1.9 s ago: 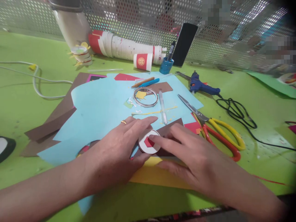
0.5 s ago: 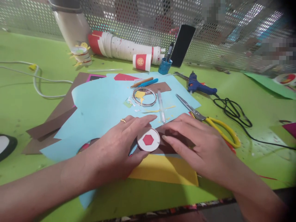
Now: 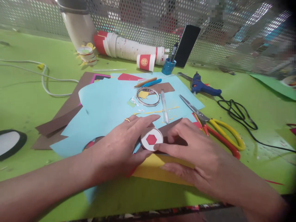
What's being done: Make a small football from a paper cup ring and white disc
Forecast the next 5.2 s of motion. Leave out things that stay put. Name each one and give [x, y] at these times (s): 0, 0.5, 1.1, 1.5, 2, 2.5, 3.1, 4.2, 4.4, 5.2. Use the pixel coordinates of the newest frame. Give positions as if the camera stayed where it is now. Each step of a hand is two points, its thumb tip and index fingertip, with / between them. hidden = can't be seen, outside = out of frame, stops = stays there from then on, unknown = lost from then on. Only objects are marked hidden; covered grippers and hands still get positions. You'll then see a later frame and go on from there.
left hand: [150, 145]/[159, 118] [150, 145]/[158, 119] [149, 146]/[158, 120] [150, 146]/[158, 120] [150, 144]/[158, 120] [150, 144]/[158, 120] [150, 144]/[157, 119] [150, 144]/[157, 118] [148, 143]/[157, 117] [157, 148]/[165, 118]
right hand: [164, 164]/[162, 159] [160, 170]/[161, 162] [161, 171]/[164, 163] [159, 173]/[156, 158] [157, 178]/[156, 160] [158, 176]/[154, 154] [163, 152]/[158, 145] [168, 144]/[159, 134] [170, 135]/[163, 121] [160, 138]/[154, 118]

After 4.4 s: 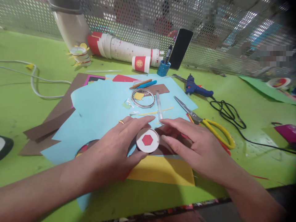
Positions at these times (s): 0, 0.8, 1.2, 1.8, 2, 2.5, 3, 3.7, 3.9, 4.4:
left hand: [143, 145]/[152, 119] [151, 149]/[159, 120] [149, 149]/[156, 120] [145, 148]/[153, 119] [147, 149]/[152, 118] [148, 149]/[153, 118] [147, 148]/[153, 121] [146, 148]/[151, 120] [147, 148]/[153, 120] [147, 148]/[154, 119]
right hand: [164, 137]/[158, 123] [155, 140]/[149, 120] [155, 141]/[148, 121] [166, 134]/[159, 116] [163, 142]/[152, 123] [170, 135]/[162, 120] [159, 148]/[146, 129] [156, 150]/[144, 133] [159, 145]/[149, 128] [159, 140]/[153, 127]

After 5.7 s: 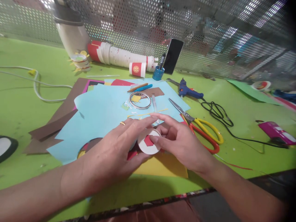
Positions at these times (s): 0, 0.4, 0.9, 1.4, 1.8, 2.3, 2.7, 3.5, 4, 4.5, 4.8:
white disc on paper cup ring: [149, 141] [151, 138] [151, 135] [149, 135] stops
red paper hexagon: [149, 141] [150, 138] [151, 135] [149, 135] stops
left hand: [150, 147]/[158, 120] [150, 148]/[153, 117] [155, 137]/[151, 130] [154, 136]/[148, 128] [152, 135]/[149, 130] [154, 135]/[148, 129] [152, 136]/[148, 131] [150, 135]/[149, 131] stops
right hand: [149, 137]/[148, 116] [148, 135]/[149, 114] [152, 132]/[154, 108] [150, 133]/[152, 110] [149, 134]/[150, 111] [154, 129]/[151, 111] [153, 132]/[151, 112] [152, 133]/[150, 114] [154, 131]/[149, 114] [153, 132]/[148, 118] [152, 133]/[148, 118]

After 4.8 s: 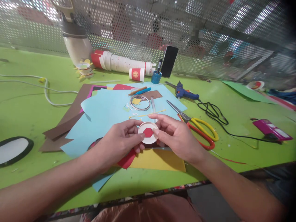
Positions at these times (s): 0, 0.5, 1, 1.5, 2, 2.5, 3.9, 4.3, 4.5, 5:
left hand: [149, 134]/[148, 128] [149, 136]/[147, 129] [149, 135]/[148, 129] [149, 135]/[149, 128] [150, 135]/[145, 125] [146, 136]/[145, 121] [145, 139]/[144, 125] [143, 140]/[143, 122] [143, 140]/[143, 124] [142, 139]/[140, 131]
right hand: [152, 131]/[147, 118] [152, 130]/[147, 118] [154, 128]/[148, 117] [151, 131]/[147, 118] [149, 131]/[145, 121] [151, 126]/[148, 121] [159, 126]/[155, 123] [159, 129]/[154, 125] stops

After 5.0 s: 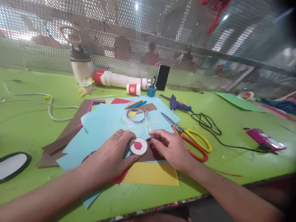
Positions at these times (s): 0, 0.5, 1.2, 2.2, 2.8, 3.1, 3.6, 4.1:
white pen: [148, 122] [148, 122] [148, 122] [183, 110] [172, 134] [170, 136] stops
left hand: [136, 151]/[135, 143] [138, 151]/[135, 146] [127, 156]/[138, 151] [128, 160]/[134, 159] [128, 161]/[138, 154] [129, 159]/[138, 154] [127, 167]/[137, 159] [125, 170]/[137, 157]
right hand: [152, 140]/[148, 137] [152, 138]/[149, 133] [157, 119]/[150, 120] [172, 115]/[170, 117] [157, 132]/[155, 136] [151, 134]/[152, 136] [149, 135]/[151, 140] [148, 134]/[151, 141]

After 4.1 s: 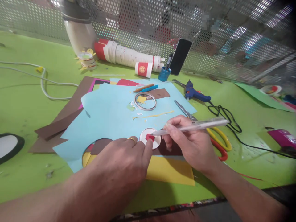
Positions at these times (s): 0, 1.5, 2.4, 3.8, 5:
white pen: [189, 128] [179, 128] [180, 127] [181, 123] [181, 124]
right hand: [165, 126]/[167, 134] [156, 129]/[160, 136] [156, 129]/[160, 135] [157, 124]/[161, 130] [156, 125]/[160, 131]

